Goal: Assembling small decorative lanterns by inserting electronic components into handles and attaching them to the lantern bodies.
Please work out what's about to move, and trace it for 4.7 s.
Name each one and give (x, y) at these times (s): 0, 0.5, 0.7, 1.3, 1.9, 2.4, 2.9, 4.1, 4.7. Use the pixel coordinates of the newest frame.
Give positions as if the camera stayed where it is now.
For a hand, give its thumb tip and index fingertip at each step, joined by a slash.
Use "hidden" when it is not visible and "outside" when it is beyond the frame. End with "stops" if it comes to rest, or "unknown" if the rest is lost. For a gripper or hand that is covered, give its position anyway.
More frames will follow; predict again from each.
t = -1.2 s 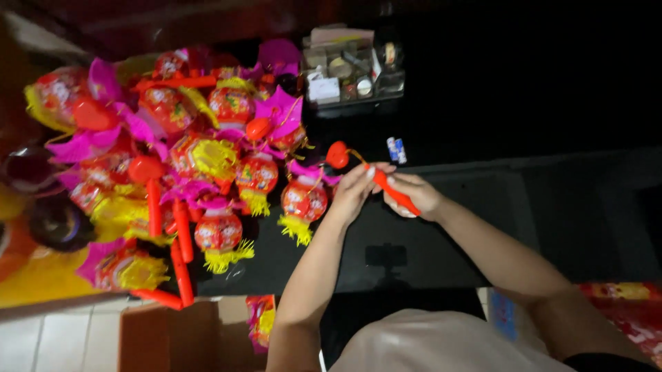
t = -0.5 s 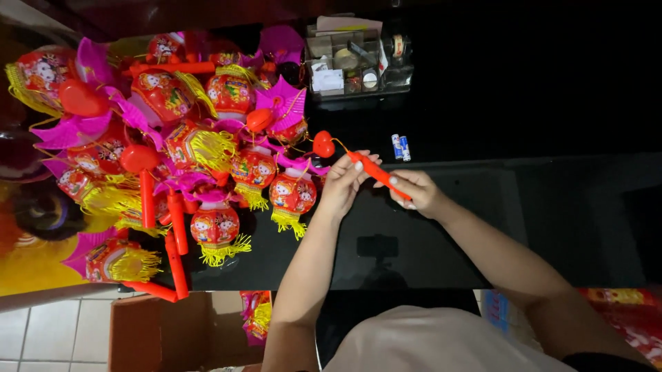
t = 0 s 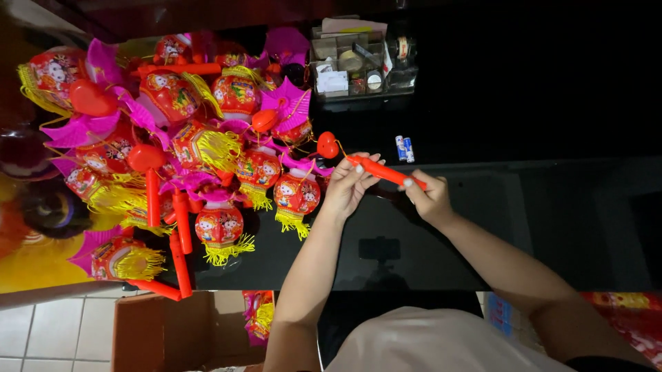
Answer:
red tube lantern handle: (395, 177) (394, 173) (393, 172) (394, 170) (395, 170) (394, 170) (392, 169) (379, 177) (385, 188)
small red handle cap: (355, 160) (353, 158) (352, 157) (352, 157) (353, 157) (352, 158) (351, 157) (357, 168) (365, 175)
blue and white battery: (409, 150) (409, 150) (409, 150) (409, 150) (409, 150) (409, 150) (409, 150) (409, 150) (417, 161)
left hand: (364, 166)/(368, 153) (362, 163)/(366, 152) (361, 161)/(364, 150) (362, 161)/(366, 149) (363, 158)/(367, 150) (362, 158)/(365, 150) (358, 154)/(365, 152) (381, 170)/(367, 167) (392, 183)/(376, 180)
right hand: (404, 180)/(404, 194) (409, 178)/(404, 177) (403, 177)/(400, 180) (397, 179)/(399, 166) (397, 175)/(399, 164) (399, 175)/(397, 167) (396, 179)/(391, 175) (401, 161)/(412, 132) (402, 167)/(404, 162)

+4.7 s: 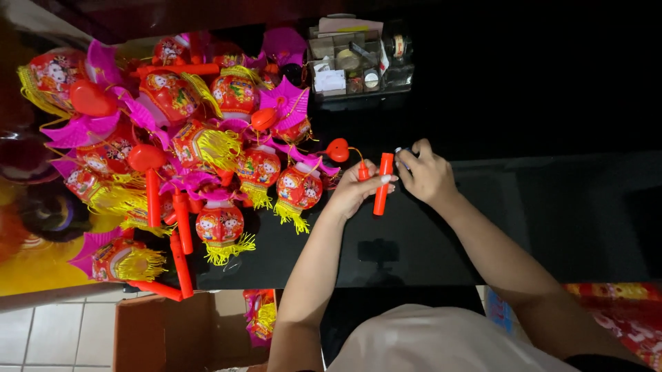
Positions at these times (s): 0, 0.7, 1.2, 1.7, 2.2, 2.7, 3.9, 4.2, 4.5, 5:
red tube lantern handle: (383, 184) (385, 188) (388, 195) (388, 194) (387, 197) (388, 195) (391, 194) (384, 170) (390, 165) (389, 170)
small red handle cap: (363, 172) (367, 175) (370, 179) (370, 178) (372, 180) (371, 180) (373, 180) (361, 169) (365, 165) (358, 151)
blue and white battery: (409, 149) (421, 154) (409, 161) (407, 161) (405, 169) hidden hidden hidden hidden hidden
blue and white battery: (414, 157) (422, 169) (421, 176) (422, 171) (421, 179) (409, 173) (377, 152) (369, 146) (367, 146) hidden
left hand: (390, 179)/(373, 176) (392, 185)/(375, 180) (398, 198)/(378, 186) (396, 197)/(377, 186) (396, 203)/(378, 189) (397, 201)/(378, 188) (401, 194)/(383, 186) (387, 168)/(368, 174) (386, 159)/(373, 163) (367, 146)/(368, 149)
right hand: (399, 164)/(401, 159) (426, 143)/(405, 148) (416, 155)/(405, 151) (421, 150)/(406, 150) (409, 163)/(397, 161) (408, 171)/(394, 147) (401, 162)/(387, 156) (385, 184)/(386, 152) (390, 174)/(388, 154) (387, 176)/(386, 163)

